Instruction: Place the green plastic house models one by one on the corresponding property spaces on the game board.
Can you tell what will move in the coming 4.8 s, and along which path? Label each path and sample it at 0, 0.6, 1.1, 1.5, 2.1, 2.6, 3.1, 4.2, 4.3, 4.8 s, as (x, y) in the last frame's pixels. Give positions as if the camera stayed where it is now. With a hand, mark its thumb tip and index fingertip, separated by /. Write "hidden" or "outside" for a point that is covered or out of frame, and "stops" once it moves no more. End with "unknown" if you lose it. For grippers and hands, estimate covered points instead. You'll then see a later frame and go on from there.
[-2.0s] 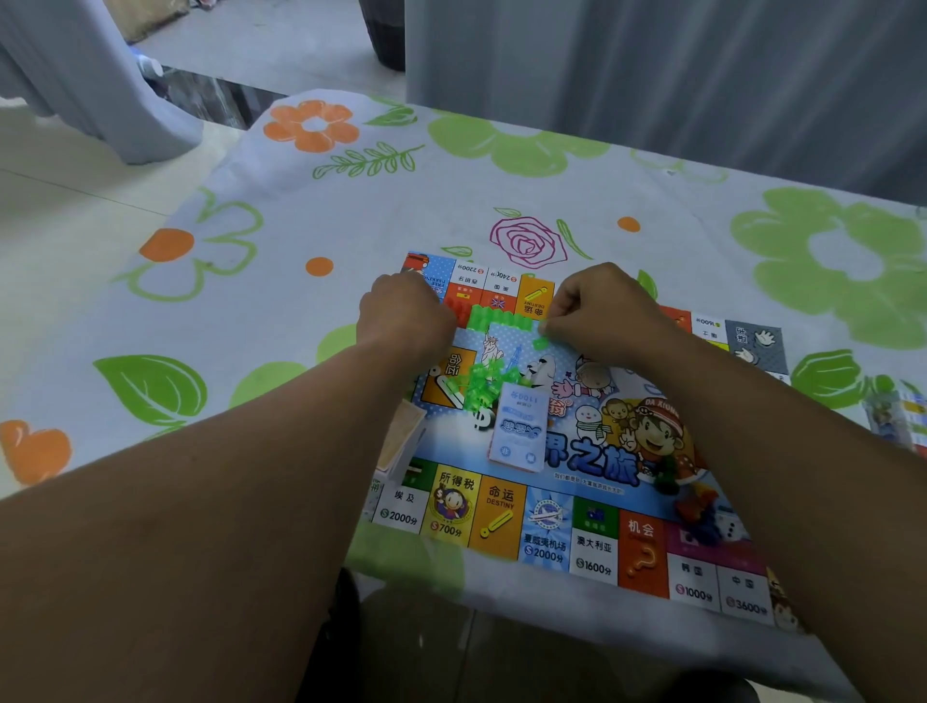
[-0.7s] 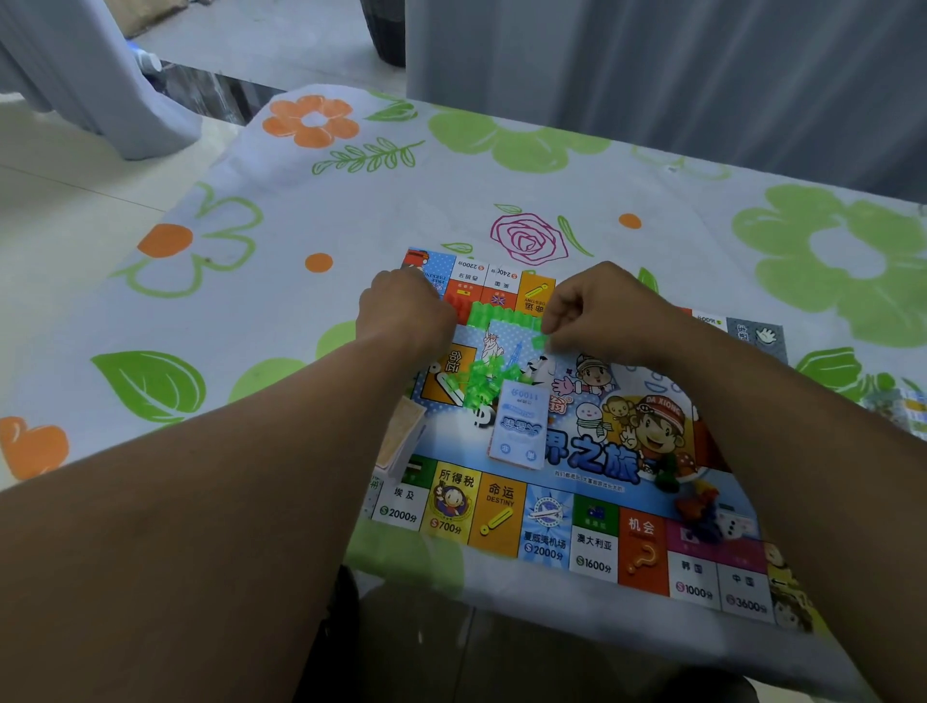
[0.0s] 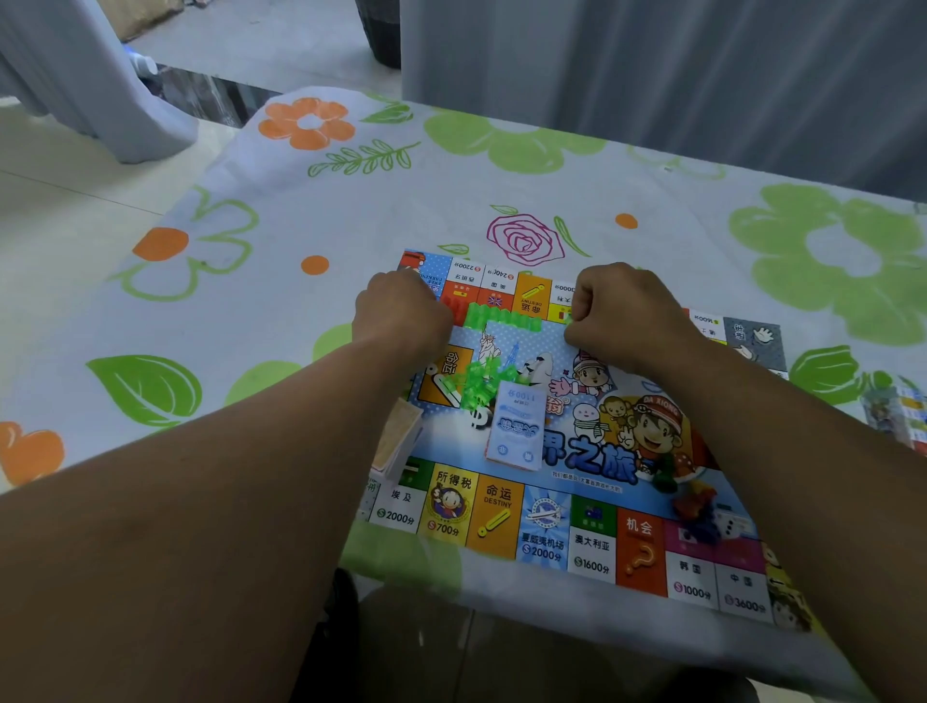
small green plastic house: (568, 326) (540, 324) (542, 324) (540, 325) (539, 324) (559, 334) (544, 327) hidden hidden hidden
small green plastic house: hidden hidden hidden hidden hidden hidden hidden (496, 368) (498, 367) (541, 359)
right hand: (580, 329)/(578, 323) (529, 329)/(533, 309) (538, 324)/(544, 309) (532, 337)/(539, 316) (542, 325)/(534, 316) (571, 320)/(550, 308) (547, 332)/(543, 320) (487, 368)/(516, 366) (491, 364)/(519, 366) (549, 351)/(543, 356)

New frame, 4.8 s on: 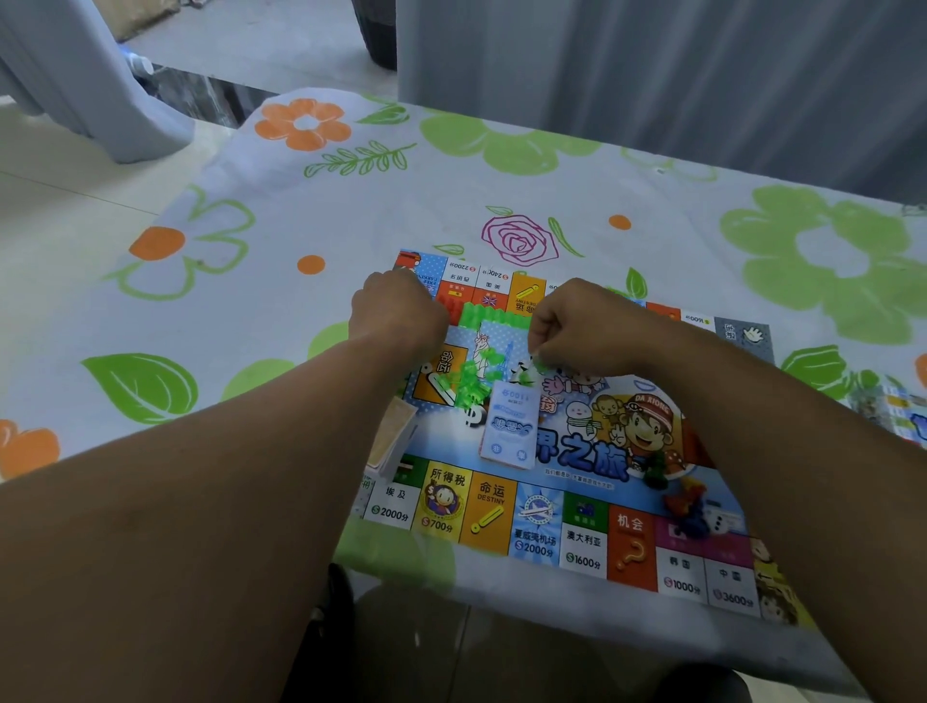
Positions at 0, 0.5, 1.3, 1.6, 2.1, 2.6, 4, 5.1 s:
small green plastic house: (535, 358) (574, 353) (550, 328) stops
small green plastic house: hidden hidden hidden hidden hidden hidden (565, 362) (569, 334)
right hand: (542, 350)/(536, 355) (583, 344)/(570, 348) (546, 330)/(553, 322) (545, 330)/(552, 322) (559, 331)/(550, 315) (555, 330)/(546, 316) (575, 371)/(564, 347) (565, 344)/(567, 327)

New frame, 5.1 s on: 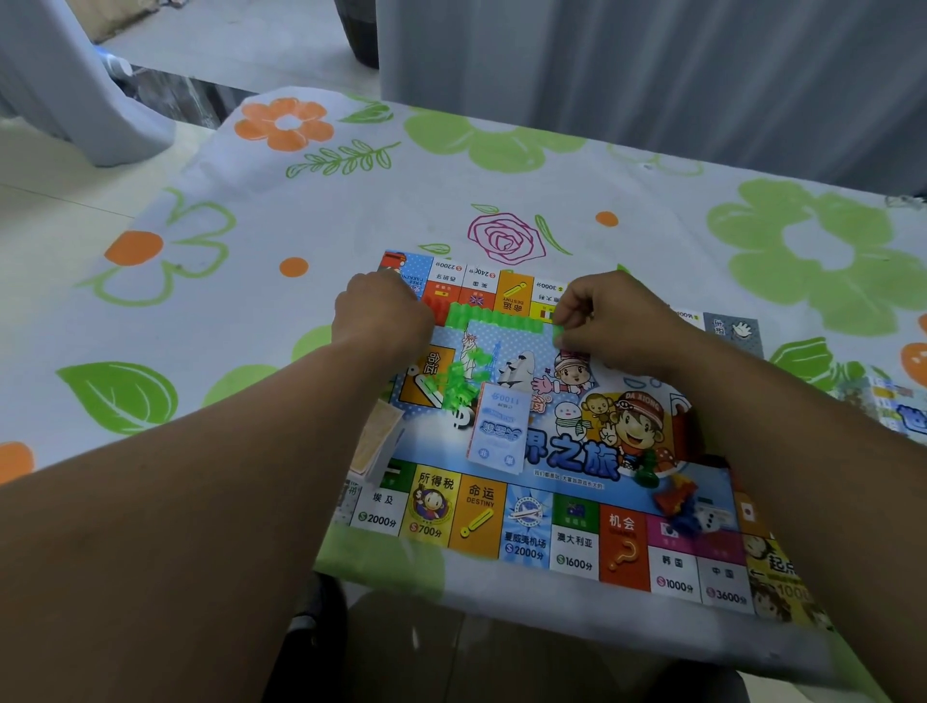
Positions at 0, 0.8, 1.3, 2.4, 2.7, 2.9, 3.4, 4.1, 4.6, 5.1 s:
small green plastic house: hidden hidden (471, 357) (568, 342) (581, 339) (577, 342) (569, 336) (557, 332) hidden hidden
right hand: (554, 343)/(556, 326) (544, 340)/(544, 317) (464, 343)/(472, 334) (567, 325)/(580, 344) (589, 323)/(590, 334) (581, 352)/(571, 333) (581, 340)/(564, 331) (558, 339)/(553, 326) (487, 354)/(464, 348) (493, 353)/(519, 353)

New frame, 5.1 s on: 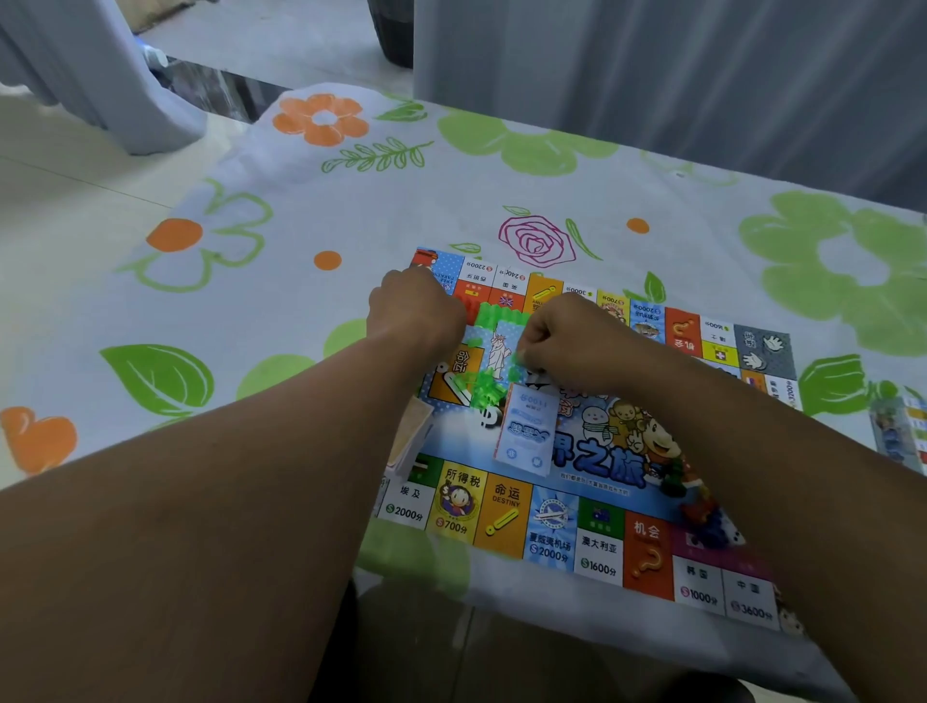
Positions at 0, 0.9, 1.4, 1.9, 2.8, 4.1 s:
small green plastic house: (516, 371) (501, 370) (506, 343) (508, 347) (504, 337) (521, 325)
right hand: (522, 355)/(547, 356) (492, 371)/(531, 369) (497, 340)/(519, 349) (498, 340)/(526, 351) (506, 336)/(526, 339) (530, 320)/(540, 330)

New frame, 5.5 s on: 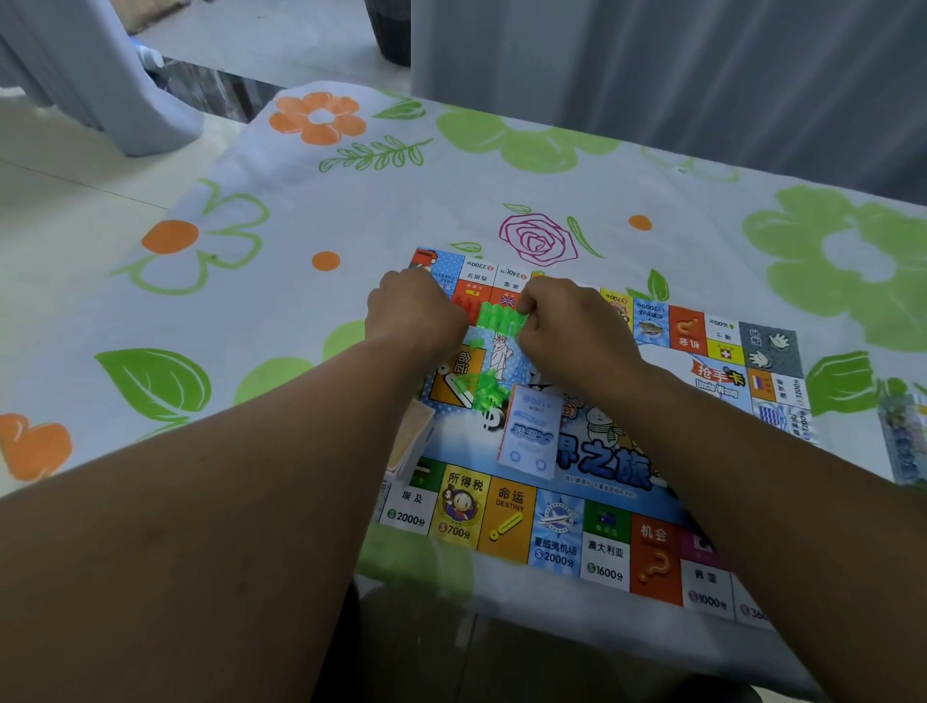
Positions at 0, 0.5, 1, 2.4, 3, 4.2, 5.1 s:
small green plastic house: hidden hidden hidden hidden hidden (487, 375) (541, 372)
right hand: (536, 318)/(525, 307) (534, 318)/(524, 306) (487, 340)/(489, 350) (531, 338)/(532, 328) (536, 329)/(536, 320) (482, 358)/(489, 372) (538, 376)/(553, 357)

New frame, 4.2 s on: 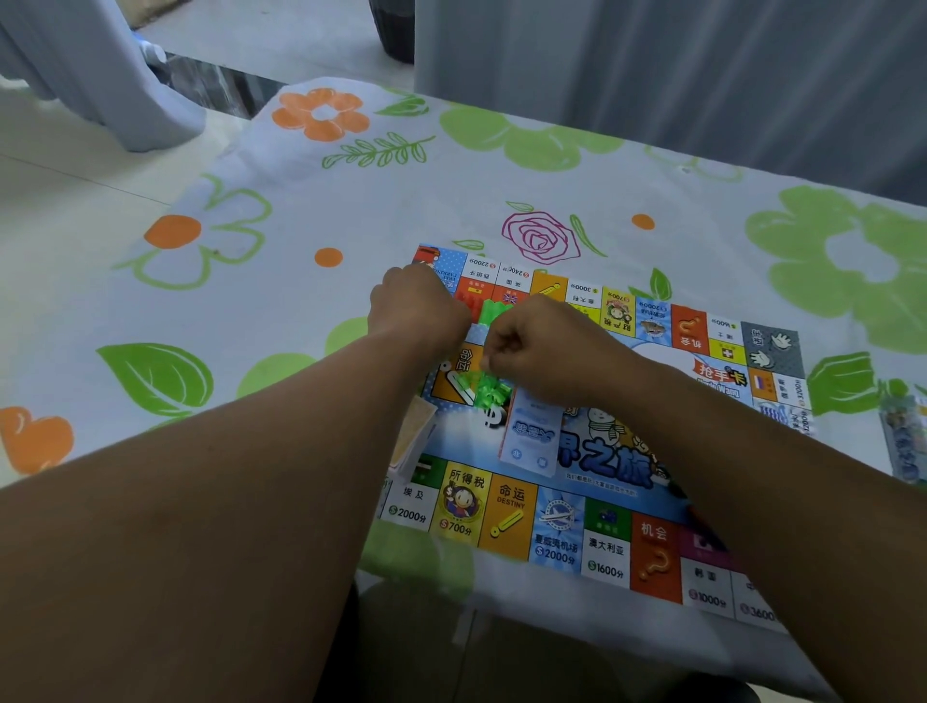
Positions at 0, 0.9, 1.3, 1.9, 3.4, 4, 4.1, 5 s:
small green plastic house: (488, 373) (542, 370) (539, 341) (541, 331) hidden hidden hidden hidden
small green plastic house: hidden hidden hidden hidden hidden (481, 355) (521, 330) (551, 348)
right hand: (483, 356)/(491, 369) (540, 375)/(554, 355) (549, 339)/(538, 332) (553, 330)/(545, 318) (523, 332)/(519, 323) (480, 357)/(485, 349) (522, 340)/(524, 327) (556, 352)/(566, 350)

